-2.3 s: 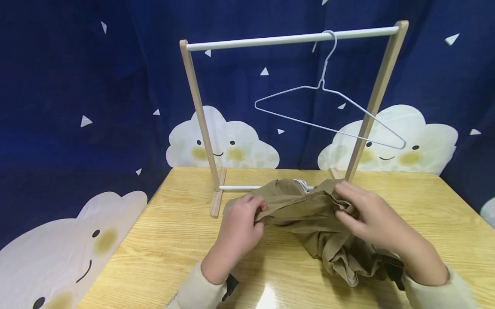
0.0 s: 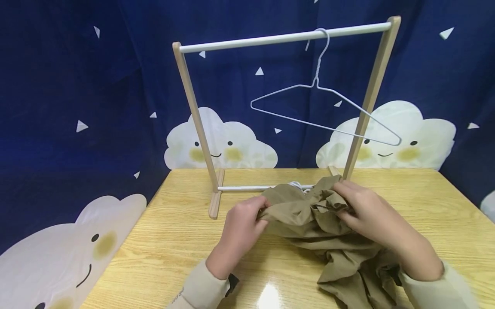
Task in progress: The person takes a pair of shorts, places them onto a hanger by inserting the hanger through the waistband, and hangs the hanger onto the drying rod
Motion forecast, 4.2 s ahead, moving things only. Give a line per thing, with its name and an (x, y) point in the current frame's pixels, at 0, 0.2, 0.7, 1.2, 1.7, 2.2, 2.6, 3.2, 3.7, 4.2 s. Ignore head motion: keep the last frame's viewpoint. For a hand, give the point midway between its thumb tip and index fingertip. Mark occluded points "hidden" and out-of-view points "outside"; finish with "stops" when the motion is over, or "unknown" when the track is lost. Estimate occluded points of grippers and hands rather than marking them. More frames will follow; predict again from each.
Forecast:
khaki shorts with white drawstring: (329, 233) (324, 236) (317, 252) (326, 242) (336, 236) (337, 239) (328, 255) (325, 252) (330, 236) (329, 225)
left hand: (271, 212) (276, 216) (293, 225) (283, 215) (276, 209) (281, 208) (288, 213) (292, 218) (275, 214) (267, 193)
right hand: (333, 200) (319, 205) (297, 226) (321, 203) (346, 186) (333, 193) (302, 210) (313, 210) (337, 192) (350, 174)

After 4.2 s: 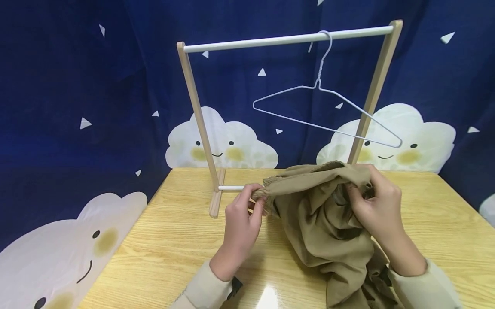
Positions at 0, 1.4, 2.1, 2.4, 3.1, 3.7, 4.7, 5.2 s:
khaki shorts with white drawstring: (329, 225) (319, 247) (320, 241) (318, 242) (320, 240) (322, 238) (321, 241) (316, 250)
left hand: (268, 193) (287, 214) (289, 207) (292, 213) (279, 215) (278, 209) (275, 215) (280, 220)
right hand: (350, 175) (298, 210) (312, 205) (313, 206) (325, 191) (337, 179) (327, 200) (307, 210)

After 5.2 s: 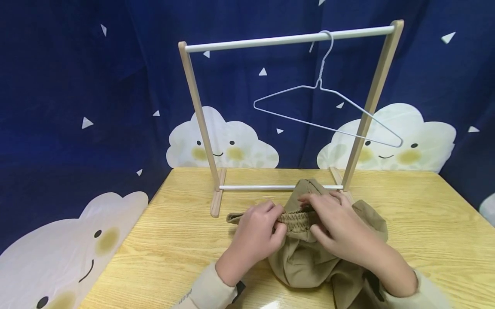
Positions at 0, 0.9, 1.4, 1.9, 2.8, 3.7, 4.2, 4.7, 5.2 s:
khaki shorts with white drawstring: (317, 249) (322, 240) (323, 240) (323, 241) (323, 244) (324, 249) stops
left hand: (282, 220) (282, 210) (284, 216) (287, 215) (288, 224) (289, 210) (296, 217) (304, 228) (309, 234)
right hand: (308, 210) (335, 194) (336, 194) (329, 198) (322, 209) (303, 207) (308, 214) (317, 204) (310, 203)

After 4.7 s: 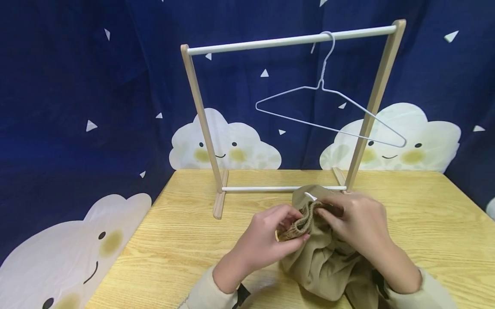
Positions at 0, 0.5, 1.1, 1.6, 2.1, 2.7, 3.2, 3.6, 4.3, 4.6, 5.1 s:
khaki shorts with white drawstring: (328, 251) (328, 252) (329, 255) (324, 256) (325, 256) (325, 258) (324, 256) (323, 262) (319, 248) (316, 242) (314, 238)
left hand: (307, 229) (312, 235) (312, 241) (300, 224) (302, 230) (299, 249) (300, 240) (296, 227) (281, 223) (269, 209) (265, 200)
right hand: (319, 205) (313, 204) (305, 209) (306, 213) (309, 211) (314, 224) (314, 214) (295, 221) (320, 207) (328, 200) (325, 204)

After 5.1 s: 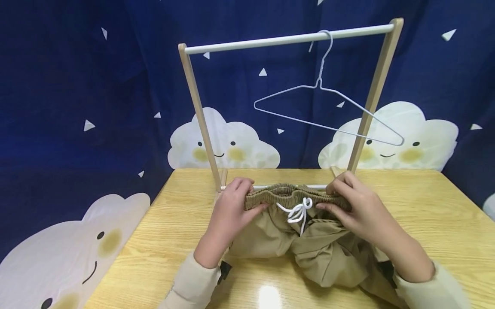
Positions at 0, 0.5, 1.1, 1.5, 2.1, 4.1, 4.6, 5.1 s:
khaki shorts with white drawstring: (312, 237) (317, 258) (318, 262) (319, 235) (326, 220) (304, 208) (318, 200) (327, 203)
left hand: (263, 199) (293, 216) (295, 218) (301, 229) (323, 243) (319, 268) (297, 216) (281, 194)
right hand: (323, 202) (303, 234) (301, 237) (327, 203) (355, 189) (365, 182) unknown

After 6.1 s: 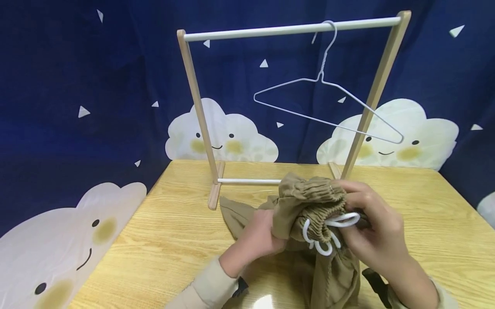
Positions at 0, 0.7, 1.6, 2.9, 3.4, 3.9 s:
khaki shorts with white drawstring: (313, 232) (308, 243) (305, 239) (303, 245) (299, 229) (298, 227)
left hand: (285, 230) (279, 203) (272, 200) (275, 212) (265, 199) (265, 186)
right hand: (340, 209) (309, 206) (311, 204) (305, 219) (336, 194) (318, 195)

